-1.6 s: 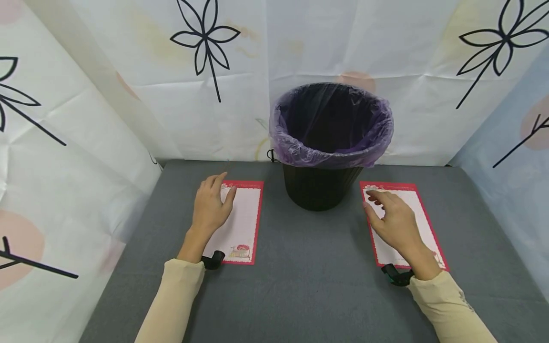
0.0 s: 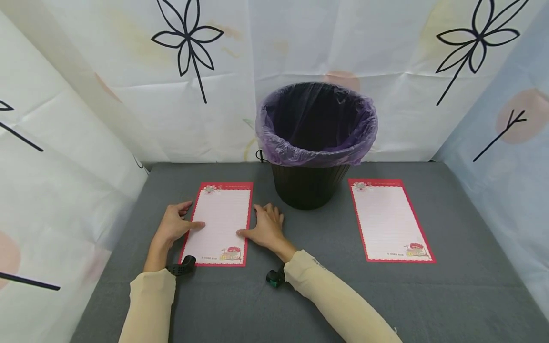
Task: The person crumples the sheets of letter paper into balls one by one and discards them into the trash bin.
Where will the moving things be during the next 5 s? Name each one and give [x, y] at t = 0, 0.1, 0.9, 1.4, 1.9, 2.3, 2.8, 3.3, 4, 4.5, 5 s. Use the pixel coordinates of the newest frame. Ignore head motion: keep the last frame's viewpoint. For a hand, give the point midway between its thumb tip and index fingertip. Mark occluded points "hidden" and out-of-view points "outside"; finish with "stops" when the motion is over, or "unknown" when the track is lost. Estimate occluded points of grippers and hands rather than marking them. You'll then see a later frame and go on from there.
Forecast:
red-bordered letter paper: [220, 222] [220, 222] [220, 222] [219, 222] [218, 221] [220, 220] [232, 214] [255, 213] [274, 217] [295, 208] [306, 210]
left hand: [195, 214] [195, 215] [196, 214] [195, 214] [194, 212] [191, 204] [202, 192] [226, 193] [232, 201] [232, 206] [247, 206]
right hand: [244, 218] [243, 219] [241, 218] [243, 214] [243, 215] [245, 215] [268, 212] [296, 208] [325, 207] [355, 203] [367, 207]

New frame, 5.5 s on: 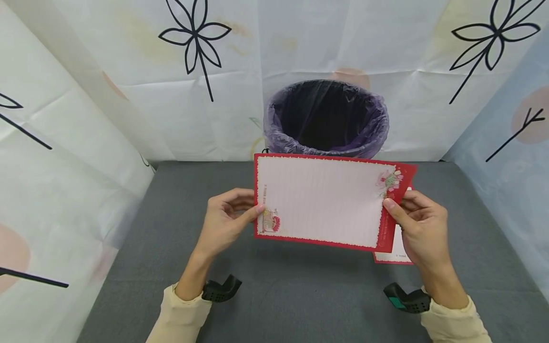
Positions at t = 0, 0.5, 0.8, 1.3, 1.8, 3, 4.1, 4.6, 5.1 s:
left hand: [261, 205] [254, 200] [260, 202] [271, 207] [275, 210] [283, 201] [306, 205] [313, 210] [304, 202]
right hand: [387, 196] [401, 195] [388, 198] [368, 187] [375, 188] [355, 185] [336, 188] stops

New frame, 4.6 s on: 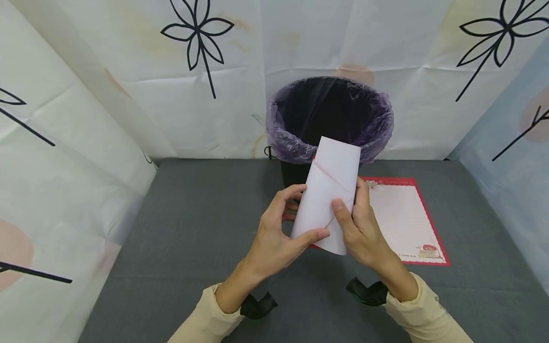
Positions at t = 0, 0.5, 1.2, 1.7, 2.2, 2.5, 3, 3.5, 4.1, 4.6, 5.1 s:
red-bordered letter paper: [327, 195] [323, 202] [321, 203] [322, 208] [320, 208] [318, 207] [317, 204] [317, 204] [323, 204] [330, 200] [332, 196]
left hand: [315, 209] [306, 201] [306, 204] [307, 206] [302, 205] [302, 205] [302, 206] [304, 208] [306, 213] [312, 217] [315, 219]
right hand: [336, 190] [335, 189] [335, 193] [338, 193] [347, 214] [341, 212] [330, 209] [323, 207] [325, 203] [332, 196] [333, 193]

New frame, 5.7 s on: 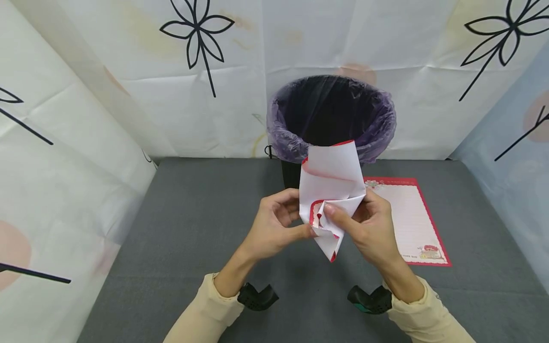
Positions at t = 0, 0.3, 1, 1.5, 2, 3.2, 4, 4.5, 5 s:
red-bordered letter paper: [332, 193] [330, 193] [323, 183] [327, 182] [333, 182] [331, 183] [336, 188] [335, 191] [329, 191]
left hand: [317, 214] [316, 212] [311, 202] [313, 206] [317, 204] [314, 191] [324, 207] [324, 211] [316, 205]
right hand: [330, 199] [329, 202] [323, 212] [322, 205] [328, 196] [327, 196] [332, 194] [330, 197] [338, 193]

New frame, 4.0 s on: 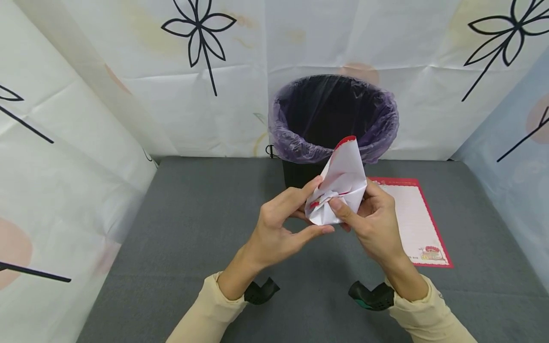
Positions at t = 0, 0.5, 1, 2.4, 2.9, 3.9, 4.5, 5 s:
red-bordered letter paper: [338, 189] [337, 192] [331, 192] [313, 200] [315, 198] [320, 206] stops
left hand: [326, 207] [326, 212] [318, 205] [308, 195] [312, 194] [314, 211] [313, 211] [311, 205]
right hand: [334, 194] [332, 198] [340, 194] [324, 209] [327, 208] [333, 220] [327, 213] [327, 208]

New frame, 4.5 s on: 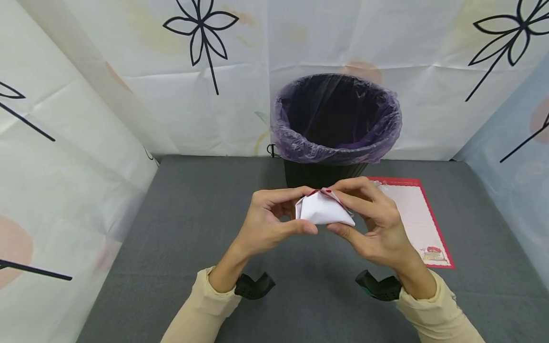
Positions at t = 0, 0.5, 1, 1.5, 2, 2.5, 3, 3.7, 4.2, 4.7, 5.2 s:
left hand: [315, 211] [313, 205] [314, 201] [315, 203] [313, 203] [309, 209] [313, 200] [305, 189] stops
right hand: [329, 214] [329, 209] [327, 210] [326, 213] [326, 218] [334, 234] [330, 233] [317, 231] [322, 224] [318, 226] [323, 210]

